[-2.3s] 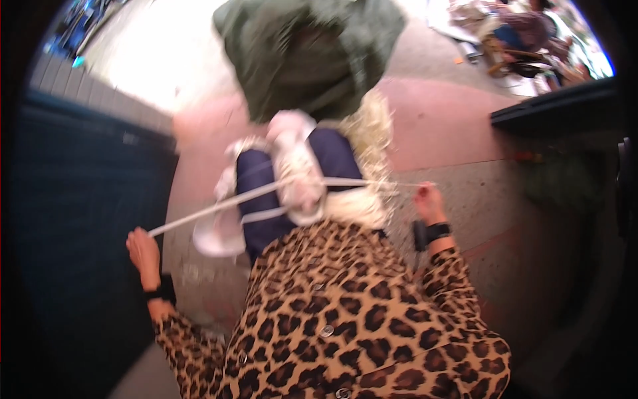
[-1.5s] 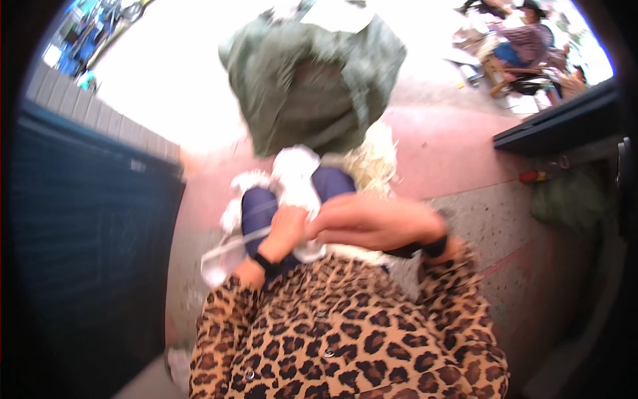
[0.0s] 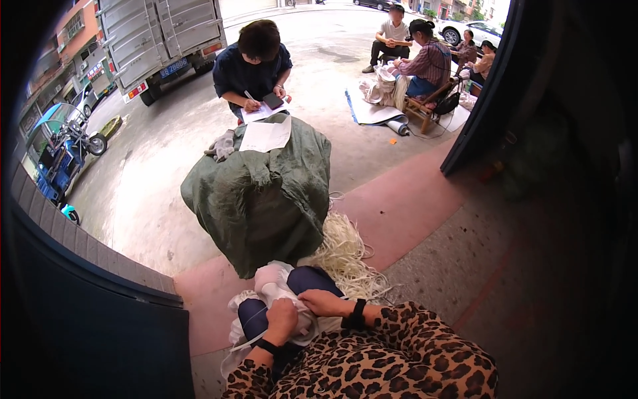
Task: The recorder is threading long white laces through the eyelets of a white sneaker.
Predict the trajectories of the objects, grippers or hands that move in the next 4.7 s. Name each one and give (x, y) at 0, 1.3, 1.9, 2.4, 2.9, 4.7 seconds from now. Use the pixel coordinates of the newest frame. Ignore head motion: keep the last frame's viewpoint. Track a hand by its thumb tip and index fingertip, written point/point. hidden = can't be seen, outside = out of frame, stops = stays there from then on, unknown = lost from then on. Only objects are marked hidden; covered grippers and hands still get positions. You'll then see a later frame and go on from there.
long white shoelace: (300, 309) (279, 322) (280, 320) (279, 318) (286, 311) (288, 313)
left hand: (293, 308)/(290, 306) (270, 342)/(268, 341) (233, 355)/(234, 353) (173, 306)/(178, 299) (254, 321)/(259, 320) (284, 327)/(278, 325)
right hand: (303, 303)/(299, 298) (295, 306)/(291, 302) (357, 275)/(352, 274) (379, 239)/(372, 235) (311, 308)/(310, 307) (310, 306)/(314, 303)

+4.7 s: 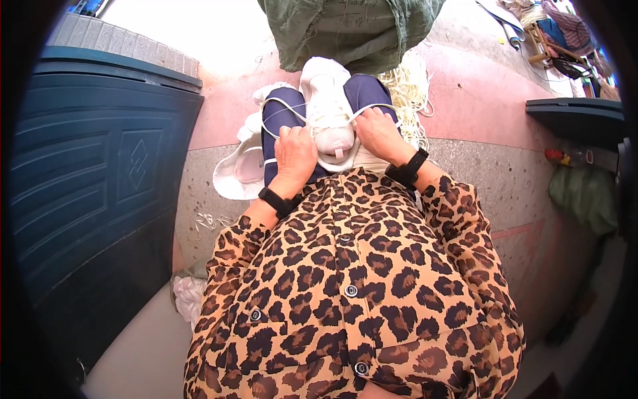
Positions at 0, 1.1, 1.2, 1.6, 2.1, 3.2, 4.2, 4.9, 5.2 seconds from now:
long white shoelace: (327, 124) (332, 106) (339, 109) (349, 121) (313, 128) (340, 124) (354, 150) (325, 118) (328, 124)
left hand: (314, 139)/(308, 133) (346, 91)/(340, 75) (354, 95)/(348, 77) (323, 109)/(325, 107) (299, 126)/(297, 129) (305, 128)/(305, 128) (356, 166)/(370, 148) (224, 94)/(231, 94) (303, 142)/(303, 145)
right hand: (357, 128)/(362, 126) (345, 133)/(345, 129) (340, 144)/(338, 138) (479, 103)/(464, 98) (327, 136)/(323, 137) (420, 137)/(406, 138) (391, 157)/(375, 159) (416, 94)/(417, 102) (375, 146)/(371, 143)

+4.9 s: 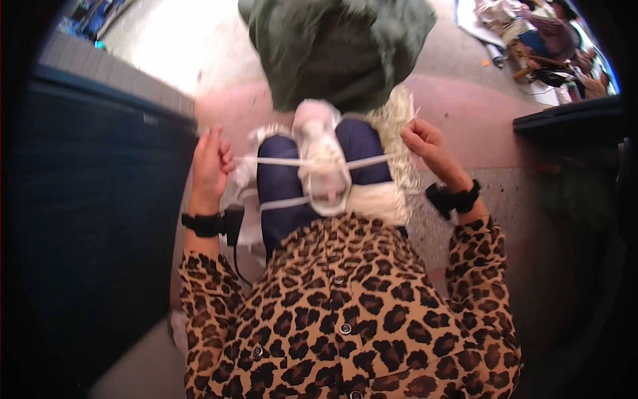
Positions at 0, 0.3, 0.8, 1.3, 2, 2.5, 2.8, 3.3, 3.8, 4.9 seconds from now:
white sneaker upper: (240, 195) (240, 195) (240, 195) (240, 195) (240, 195) (240, 195) (240, 195) (240, 195) (240, 195) (225, 210)
long white shoelace: (319, 163) (322, 167) (323, 170) (323, 166) (323, 168) (321, 168) (319, 166) (321, 159) (322, 148) (353, 158)
left hand: (220, 138)/(226, 137) (298, 186)/(298, 189) (296, 185)/(296, 189) (299, 183)/(296, 185) (313, 187)/(307, 183) (314, 193)/(314, 191) (311, 196)/(308, 194) (310, 190)/(308, 188) (324, 156)/(317, 163) (200, 201)/(199, 199)
right hand: (406, 133)/(407, 141) (368, 186)/(365, 184) (388, 159)/(382, 160) (380, 172)/(378, 170) (352, 173)/(353, 173) (352, 175)/(349, 172) (344, 180)/(347, 180) (343, 179)/(346, 178) (331, 162)/(326, 158) (292, 211)/(291, 205)

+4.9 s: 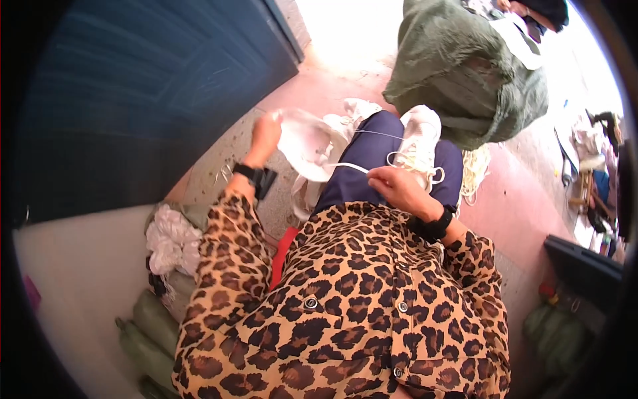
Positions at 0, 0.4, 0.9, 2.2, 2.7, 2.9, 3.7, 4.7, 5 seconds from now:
white sneaker upper: (309, 145) (416, 102) (421, 111) (429, 162) (430, 160) (425, 161) (429, 151) (424, 160) (419, 160)
left hand: (290, 123)/(287, 121) (400, 99)/(408, 84) (347, 137)/(339, 145) (400, 191)/(413, 181) (396, 199)/(406, 194) (395, 170)/(391, 157) (394, 168)/(390, 156) (388, 172)/(385, 158) (384, 168)/(382, 152)
right hand: (376, 183)/(375, 178) (362, 119)/(367, 115) (402, 139)/(395, 130) (419, 185)/(393, 187) (434, 185)/(438, 177) (425, 170)/(434, 159) (411, 174)/(419, 154) (424, 200)/(423, 186) (414, 203)/(417, 194)

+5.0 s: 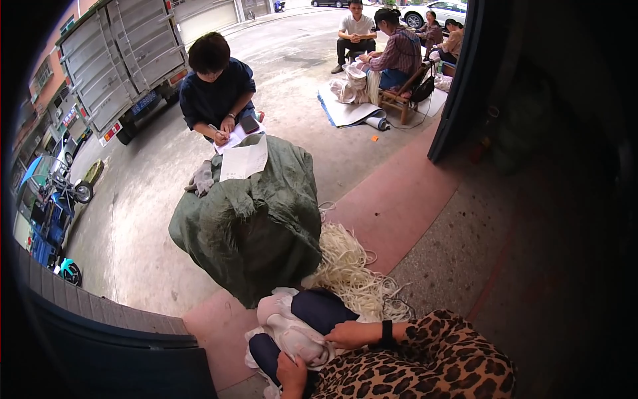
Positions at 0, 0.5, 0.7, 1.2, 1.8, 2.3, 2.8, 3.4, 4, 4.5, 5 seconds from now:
long white shoelace: hidden hidden hidden hidden (335, 333) (328, 325) (346, 328) (305, 337) (294, 327) stops
left hand: (298, 358)/(285, 353) (298, 358)/(285, 353) (298, 356)/(287, 351) (303, 358)/(288, 353) (335, 340)/(334, 334) (329, 341)/(333, 337) (312, 354)/(313, 352) (287, 340)/(288, 340) (291, 331)/(284, 332) stops
right hand: (336, 347)/(329, 341) (334, 346)/(328, 340) (334, 344)/(327, 340) (341, 343)/(338, 340) (346, 335)/(343, 333) (339, 314)/(339, 312) (312, 350)/(308, 346) (307, 331)/(310, 333) (296, 323)/(299, 321) stops

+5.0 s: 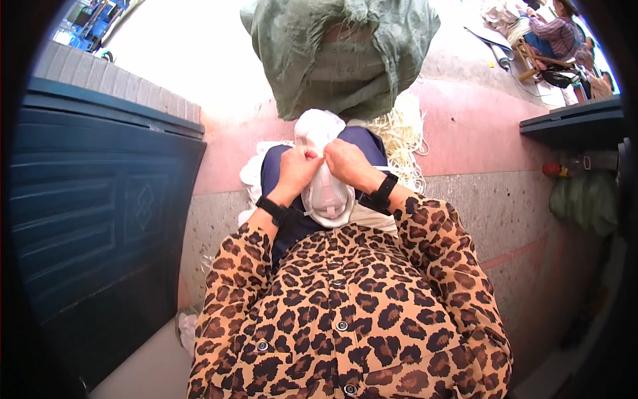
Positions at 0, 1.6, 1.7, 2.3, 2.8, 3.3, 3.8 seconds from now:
long white shoelace: (325, 157) (317, 155) (316, 155) (309, 154) (331, 159) (322, 166) (335, 159)
left hand: (321, 158)/(313, 157) (315, 162)/(309, 162) (315, 162)/(308, 163) (248, 154)/(247, 153) (103, 239)/(107, 239) (102, 198)/(100, 189) (327, 165)/(330, 167)
right hand: (329, 156)/(330, 158) (322, 162)/(319, 152) (323, 161)/(319, 152) (339, 165)/(339, 153) (472, 162)/(467, 157) (564, 151)/(564, 138) (363, 163)/(366, 161)

